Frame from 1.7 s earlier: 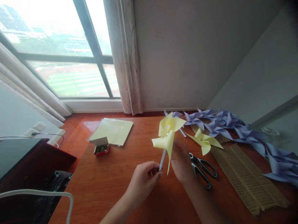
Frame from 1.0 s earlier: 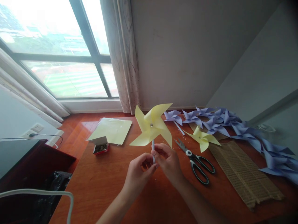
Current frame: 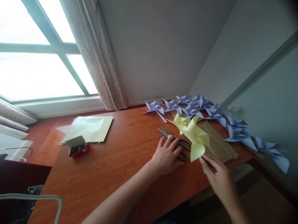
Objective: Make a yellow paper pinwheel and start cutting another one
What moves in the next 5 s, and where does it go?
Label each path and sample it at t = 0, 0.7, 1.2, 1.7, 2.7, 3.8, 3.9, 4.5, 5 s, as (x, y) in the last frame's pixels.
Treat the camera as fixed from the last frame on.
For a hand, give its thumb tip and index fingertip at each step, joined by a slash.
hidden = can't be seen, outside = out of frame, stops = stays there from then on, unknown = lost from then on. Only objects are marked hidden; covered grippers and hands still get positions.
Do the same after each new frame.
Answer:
yellow paper pinwheel: (195, 136) (169, 134) stops
pale purple paper stick: (203, 167) (179, 150) (178, 150) (179, 153) stops
black-handled scissors: (172, 139) (138, 147) (135, 149) (116, 158) (112, 159) (94, 160) stops
left hand: (184, 164)/(183, 149) (145, 168)/(147, 157) (144, 165)/(141, 163) (123, 169)/(122, 172) (109, 169)/(111, 159) (143, 145)/(145, 154) (143, 146)/(145, 154) (144, 149)/(145, 157) (144, 149)/(145, 157)
right hand: (201, 160)/(199, 156) (180, 151)/(177, 152) (182, 151)/(179, 149) (152, 170)/(146, 167) (144, 176)/(137, 174) (142, 143)/(134, 146) (141, 144)/(134, 147) (140, 146)/(135, 149) (140, 146)/(135, 148)

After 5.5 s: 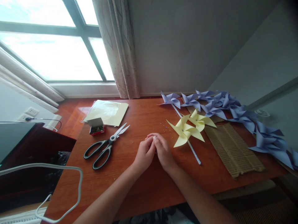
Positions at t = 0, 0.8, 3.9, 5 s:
left hand: (157, 140)/(158, 148) (157, 140)/(158, 148) (162, 142)/(160, 151) (166, 145)/(166, 147)
right hand: (154, 136)/(148, 137) (154, 136)/(148, 137) (143, 172)/(148, 170) (187, 147)/(187, 148)

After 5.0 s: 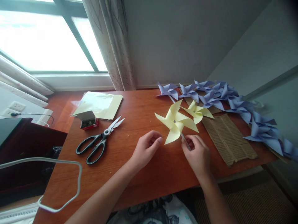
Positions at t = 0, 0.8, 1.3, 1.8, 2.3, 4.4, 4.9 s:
yellow paper pinwheel: (175, 122) (150, 130) (150, 131) (150, 132) (150, 132) (157, 131) (168, 131)
pale purple paper stick: (185, 141) (165, 146) (165, 145) (163, 144) (162, 144) (104, 125) (104, 125)
left hand: (163, 138)/(162, 140) (153, 132)/(154, 124) (154, 132)/(154, 128) (155, 133)/(154, 129) (154, 132)/(154, 129) (162, 132)/(160, 127) (171, 131)/(167, 130)
right hand: (184, 139)/(184, 140) (167, 147)/(166, 148) (167, 147)/(164, 143) (167, 147)/(162, 145) (165, 148)/(162, 146) (169, 137)/(169, 133) (173, 145)/(170, 135)

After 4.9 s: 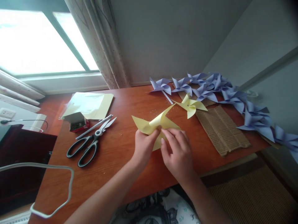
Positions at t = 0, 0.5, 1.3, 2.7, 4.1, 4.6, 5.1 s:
yellow paper pinwheel: (157, 127) (172, 127) (190, 130) (204, 140) (255, 153) (251, 151) (234, 142)
brown corrugated cardboard piece: (222, 129) (222, 129) (222, 129) (222, 129) (222, 141) (222, 144) (229, 151)
left hand: (162, 127)/(159, 126) (179, 130)/(176, 125) (195, 132)/(190, 131) (210, 148)/(206, 139) (218, 147)/(217, 147) (217, 136)/(208, 123) (215, 133)/(216, 128)
right hand: (164, 141)/(161, 131) (175, 137)/(174, 128) (202, 135)/(210, 123) (206, 143)/(204, 139) (260, 151)/(258, 143) (254, 150)/(254, 143) (243, 143)/(242, 140)

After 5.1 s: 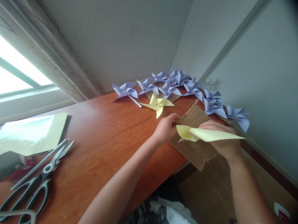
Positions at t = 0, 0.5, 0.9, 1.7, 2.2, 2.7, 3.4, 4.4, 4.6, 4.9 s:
yellow paper pinwheel: (195, 134) (198, 136) (201, 138) (202, 134) (204, 137) (203, 136) (203, 136) (204, 131) (205, 128) (197, 125)
brown corrugated cardboard piece: (197, 141) (211, 122) (212, 122) (210, 121) (210, 124) (210, 124) (211, 125) (211, 139) (203, 149) (200, 147)
left hand: (181, 128)/(181, 124) (188, 133)/(194, 129) (189, 134)/(195, 130) (186, 132)/(196, 130) (187, 132)/(194, 130) (189, 133)/(195, 132) (189, 133)/(195, 131) (187, 132)/(194, 134) (189, 132)/(194, 135) (188, 131)/(190, 129)

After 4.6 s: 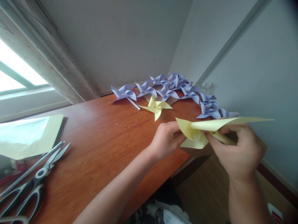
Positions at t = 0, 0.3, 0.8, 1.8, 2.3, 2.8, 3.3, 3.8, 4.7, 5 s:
yellow paper pinwheel: (202, 131) (195, 128) (181, 123) (188, 117) (186, 113) (183, 110) (184, 109) (184, 112) stops
pale purple paper stick: (33, 169) (33, 169) (33, 169) (33, 169) (33, 169) (33, 169) (33, 169) (33, 169) (33, 169) (47, 159)
brown corrugated cardboard piece: (201, 151) (198, 149) (192, 146) (193, 136) (190, 132) (188, 128) (188, 126) (188, 130) stops
left hand: (187, 135)/(192, 138) (186, 134)/(188, 132) (178, 131)/(180, 126) (191, 155)/(191, 147) (194, 159)/(191, 145) (189, 152)/(186, 139) (193, 153)/(189, 138) (185, 154)/(184, 144) (55, 170)/(60, 167) (41, 171)/(46, 166)
right hand: (205, 127)/(218, 133) (198, 126)/(211, 126) (209, 128)/(209, 122) (206, 131)/(205, 128) (204, 129)/(204, 125) (203, 130)/(203, 126) (203, 131)/(203, 126) (192, 128)/(190, 125) (122, 153)/(117, 157) (121, 153)/(118, 157)

